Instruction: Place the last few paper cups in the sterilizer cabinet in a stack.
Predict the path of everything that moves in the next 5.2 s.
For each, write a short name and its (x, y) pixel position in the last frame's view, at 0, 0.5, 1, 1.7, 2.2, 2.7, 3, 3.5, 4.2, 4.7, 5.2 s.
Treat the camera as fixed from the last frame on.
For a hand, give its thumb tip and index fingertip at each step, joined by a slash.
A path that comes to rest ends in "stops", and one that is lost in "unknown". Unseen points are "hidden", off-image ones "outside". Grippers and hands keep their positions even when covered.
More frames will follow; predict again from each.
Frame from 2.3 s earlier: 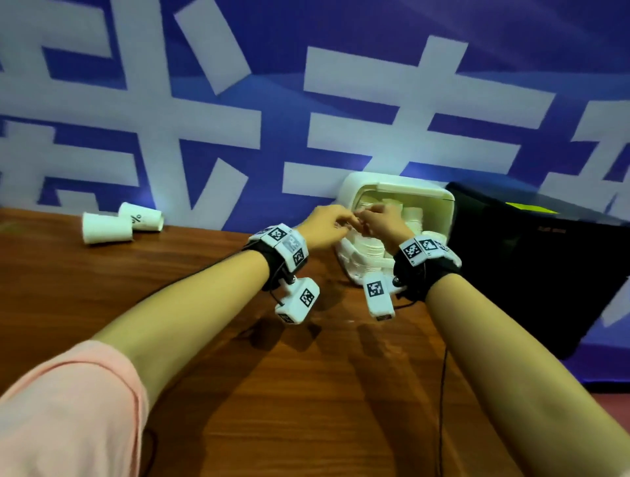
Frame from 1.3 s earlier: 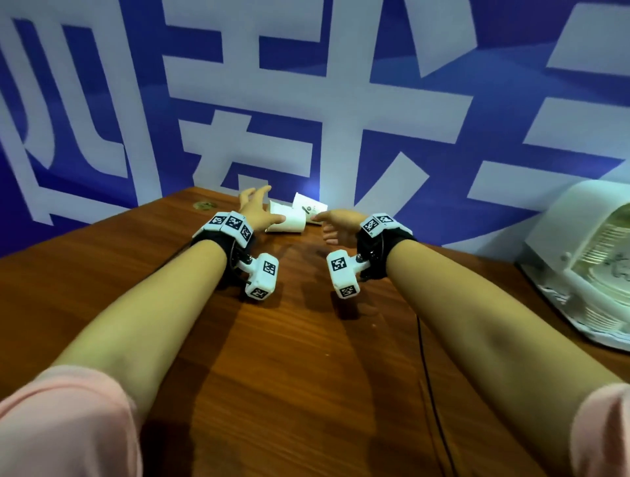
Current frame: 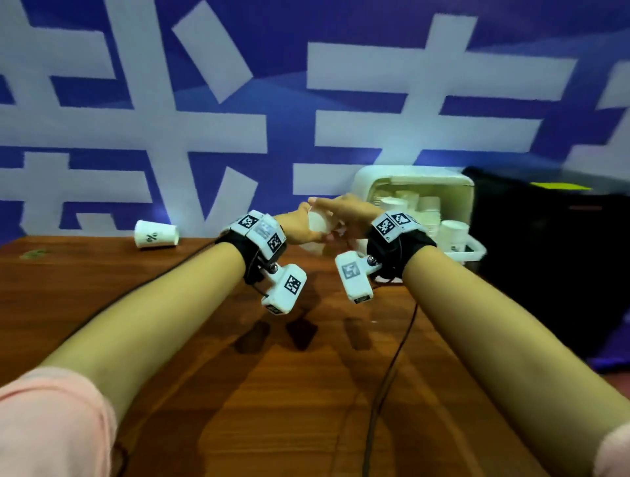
plain white paper cup: (317, 225) (490, 192) (478, 207) (464, 234) (452, 241) stops
white paper cup with percent sign: (156, 234) (156, 234) (156, 234) (156, 234) (156, 234) (156, 234) (156, 234) (156, 234) (164, 232) (166, 239) (266, 190)
left hand: (341, 236)/(313, 210) (477, 207)/(468, 168) (454, 220)/(472, 189) (452, 240)/(452, 228) (436, 224)/(449, 211) (302, 221)/(318, 218) (188, 233)/(198, 226) (129, 242)/(125, 232) (150, 237)/(144, 224) (151, 231)/(146, 227) (263, 167)/(255, 184)
right hand: (305, 202)/(315, 220) (473, 192)/(490, 168) (464, 204)/(479, 185) (452, 230)/(454, 227) (444, 218)/(471, 194) (344, 218)/(349, 212) (255, 232)/(255, 232) (194, 241)/(194, 241) (165, 238)/(168, 238) (172, 235)/(176, 236) (262, 176)/(270, 165)

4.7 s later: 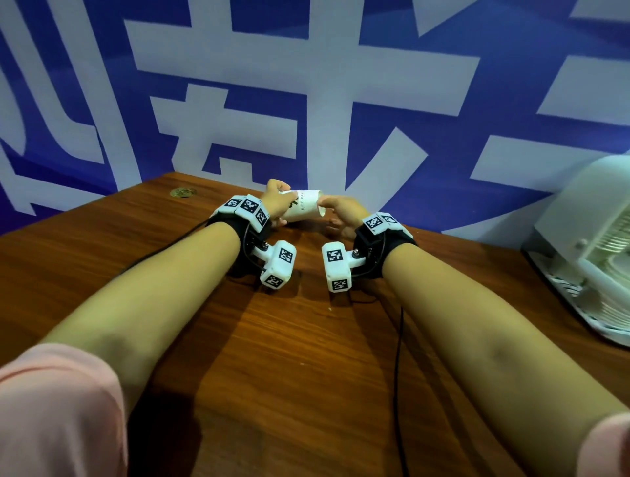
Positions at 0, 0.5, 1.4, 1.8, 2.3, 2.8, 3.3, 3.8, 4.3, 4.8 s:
white paper cup with percent sign: (303, 205) (467, 169) outside outside outside outside outside outside stops
left hand: (296, 193)/(288, 187) (500, 135)/(459, 159) outside outside outside outside outside outside outside outside
right hand: (318, 203)/(318, 203) (491, 149)/(499, 134) outside outside outside outside outside outside outside outside

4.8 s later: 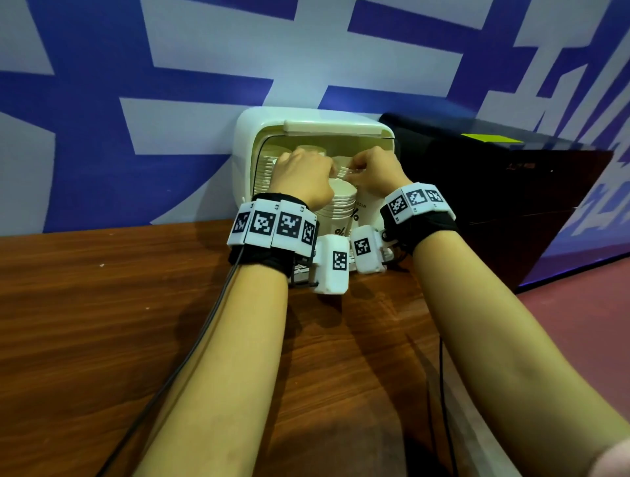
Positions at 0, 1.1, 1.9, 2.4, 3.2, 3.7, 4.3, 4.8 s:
transparent sterilizer cabinet lid: (332, 128) (332, 128) (332, 128) (332, 128) (323, 128) (326, 127) (343, 155) (333, 154)
left hand: (331, 183)/(337, 165) (300, 189)/(319, 166) (303, 191)/(313, 157) (300, 194)/(311, 153) (316, 130)/(296, 106) (316, 149)/(312, 112) (331, 183)/(339, 169) (336, 220)/(349, 198)
right hand: (347, 177)/(348, 176) (361, 180)/(362, 185) (357, 199)/(367, 166) (334, 217)/(341, 202) (324, 166)/(336, 122) (338, 157)/(341, 120) (356, 188)/(357, 172) (360, 218)/(361, 200)

